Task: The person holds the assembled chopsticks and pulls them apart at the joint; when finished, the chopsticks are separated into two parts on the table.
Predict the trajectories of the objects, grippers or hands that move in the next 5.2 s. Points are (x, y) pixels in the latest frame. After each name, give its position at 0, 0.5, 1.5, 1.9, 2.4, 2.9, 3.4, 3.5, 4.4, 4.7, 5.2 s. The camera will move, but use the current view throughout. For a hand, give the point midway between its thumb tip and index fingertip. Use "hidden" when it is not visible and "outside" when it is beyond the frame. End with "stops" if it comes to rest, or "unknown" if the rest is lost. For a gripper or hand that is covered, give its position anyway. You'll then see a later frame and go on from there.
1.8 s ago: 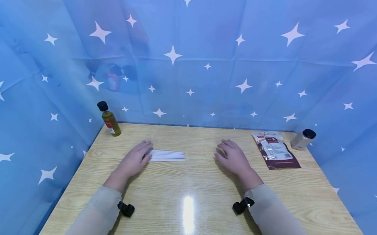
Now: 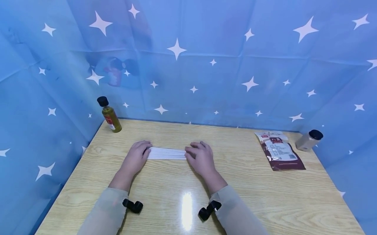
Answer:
white chopstick handle half: (158, 148) (158, 148) (157, 147) (158, 148) (160, 149) (165, 149) (173, 150) (176, 150) (196, 151) (203, 151) (206, 151)
white chopstick tip half: (177, 150) (177, 150) (177, 149) (177, 149) (179, 150) (184, 150) (191, 151) (194, 151) (215, 151) (223, 153) (225, 152)
left hand: (155, 147) (155, 148) (156, 148) (158, 150) (161, 150) (166, 149) (173, 150) (176, 150) (197, 151) (204, 151) (207, 150)
right hand: (190, 152) (189, 153) (189, 149) (187, 149) (188, 151) (193, 151) (200, 151) (203, 152) (225, 152) (232, 153) (234, 153)

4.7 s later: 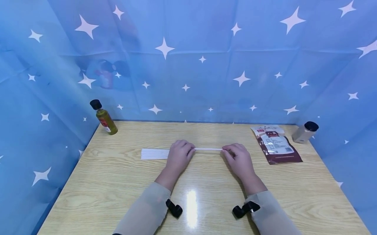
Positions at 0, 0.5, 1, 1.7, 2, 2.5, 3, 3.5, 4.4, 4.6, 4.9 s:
white chopstick tip half: (218, 149) (220, 148) (220, 148) (230, 146) stops
left hand: (200, 149) (203, 148) (203, 147) (201, 145) (205, 144) (205, 144) stops
right hand: (227, 149) (230, 148) (230, 148) (243, 146) (245, 146) (244, 146) (244, 146) (244, 146) (244, 144) (241, 145) (239, 145)

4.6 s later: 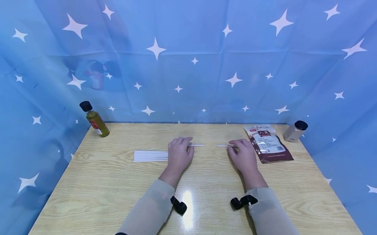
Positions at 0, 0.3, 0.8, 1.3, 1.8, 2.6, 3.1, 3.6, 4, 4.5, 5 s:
left hand: (197, 142) (196, 143) (193, 147) (181, 148) (161, 149) (154, 150) stops
right hand: (234, 145) (232, 145) (225, 144) (206, 145) (198, 145) (177, 153) (177, 153) (178, 154) (179, 151) (180, 150) (177, 154)

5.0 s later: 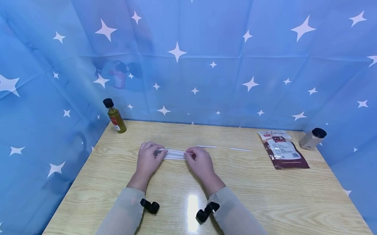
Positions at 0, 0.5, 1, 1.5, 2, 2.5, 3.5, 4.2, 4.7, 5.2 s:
white chopstick handle half: (167, 149) (168, 150) (171, 151) (180, 151) (186, 152) (200, 155) (219, 157) stops
white chopstick tip half: (184, 152) (185, 152) (187, 152) (195, 152) (202, 152) (213, 155) (231, 158) (230, 160) stops
left hand: (170, 150) (171, 150) (174, 151) (181, 152) (189, 152) (201, 155) (220, 158) stops
right hand: (190, 154) (190, 153) (193, 153) (200, 153) (206, 153) (218, 156) (237, 158) (236, 161) stops

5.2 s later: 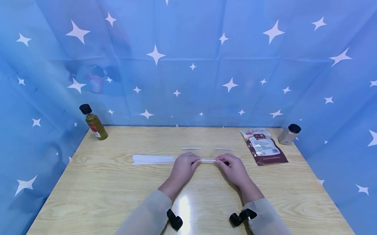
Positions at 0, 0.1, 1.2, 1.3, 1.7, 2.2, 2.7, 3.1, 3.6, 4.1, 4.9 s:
white chopstick tip half: (224, 149) (224, 149) (224, 149) (224, 149) (224, 149) (224, 149) (224, 149) (224, 149) (218, 146) (215, 145) (219, 145)
white chopstick handle half: (203, 161) (202, 160) (202, 161) (199, 157) (201, 159) (198, 157) (198, 151) (197, 149) (196, 148) (196, 147) (191, 147)
white chopstick tip half: (214, 161) (215, 161) (216, 161) (221, 157) (221, 159) (219, 156) (220, 153) (219, 149) stops
left hand: (206, 161) (206, 160) (206, 161) (205, 160) (204, 159) (201, 157) (201, 150) (200, 148) (198, 146) (197, 145) (188, 148)
right hand: (220, 161) (220, 161) (222, 160) (225, 159) (226, 159) (225, 157) (225, 154) (226, 150) (226, 149) (223, 147) (215, 147)

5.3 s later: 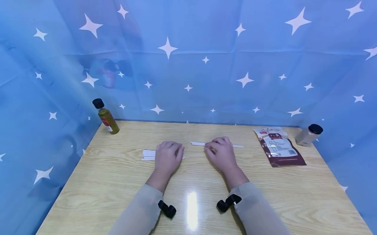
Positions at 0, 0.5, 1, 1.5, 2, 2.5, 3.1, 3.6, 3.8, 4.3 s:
white two-piece chopstick: (164, 152) (164, 152) (164, 152) (164, 152) (165, 152) (165, 152) (165, 151) (169, 149) (171, 150) (178, 152)
left hand: (187, 146) (163, 147) (159, 150) (159, 150) (159, 151) (159, 150) (159, 150) (163, 150) (165, 150) (172, 151)
right hand: (210, 147) (192, 150) (181, 152) (181, 154) (182, 155) (182, 155) (183, 152) (185, 151) (187, 151) (195, 153)

